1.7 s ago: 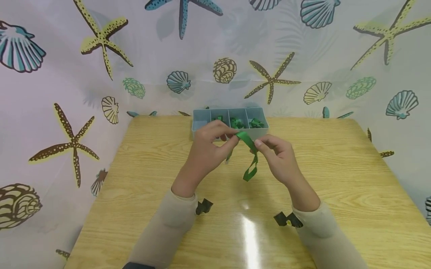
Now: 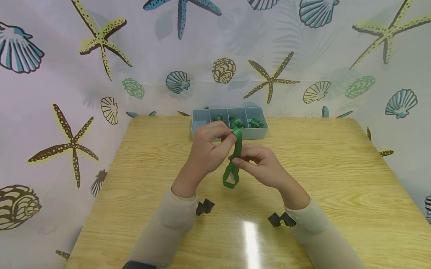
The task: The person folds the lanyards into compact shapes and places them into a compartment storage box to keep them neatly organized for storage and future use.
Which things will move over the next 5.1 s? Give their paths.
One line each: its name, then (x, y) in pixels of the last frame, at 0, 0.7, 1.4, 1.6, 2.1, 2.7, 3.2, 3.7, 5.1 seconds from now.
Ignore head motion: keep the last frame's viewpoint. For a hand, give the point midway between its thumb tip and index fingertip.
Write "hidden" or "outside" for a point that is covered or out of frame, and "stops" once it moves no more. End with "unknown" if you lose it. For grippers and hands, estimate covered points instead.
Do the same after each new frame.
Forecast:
green lanyard: (234, 158) (232, 159) (236, 160) (238, 159) (244, 160) (247, 156) (246, 157) (249, 156) (243, 151)
left hand: (234, 140) (228, 137) (230, 141) (232, 143) (240, 149) (245, 156) (243, 160) (247, 160) (244, 144)
right hand: (233, 161) (231, 171) (237, 169) (238, 165) (242, 157) (246, 151) (244, 152) (249, 148) (245, 154)

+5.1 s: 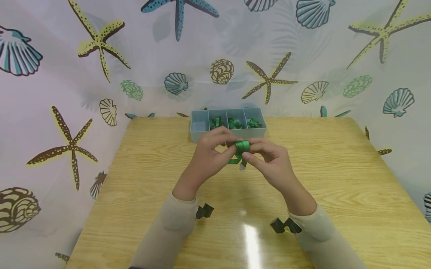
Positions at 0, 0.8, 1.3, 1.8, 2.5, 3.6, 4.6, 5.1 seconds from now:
green lanyard: (241, 152) (243, 155) (244, 156) (245, 155) (240, 153) (232, 153) (230, 152) (219, 149)
left hand: (242, 144) (244, 148) (246, 150) (248, 153) (240, 148) (232, 149) (230, 149) (220, 143)
right hand: (244, 154) (244, 151) (247, 151) (247, 151) (246, 150) (248, 125) (244, 119) (241, 120)

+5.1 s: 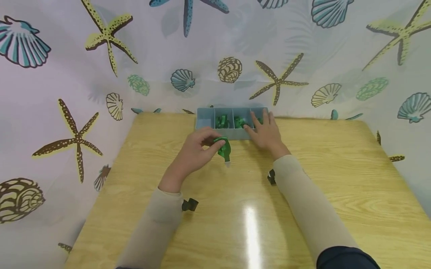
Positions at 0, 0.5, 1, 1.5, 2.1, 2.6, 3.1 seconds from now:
green lanyard: (224, 149) (217, 142) (205, 126) (199, 113) (204, 120) (209, 123) (209, 125)
left hand: (225, 142) (217, 134) (204, 117) (198, 105) (204, 112) (208, 117) (209, 117)

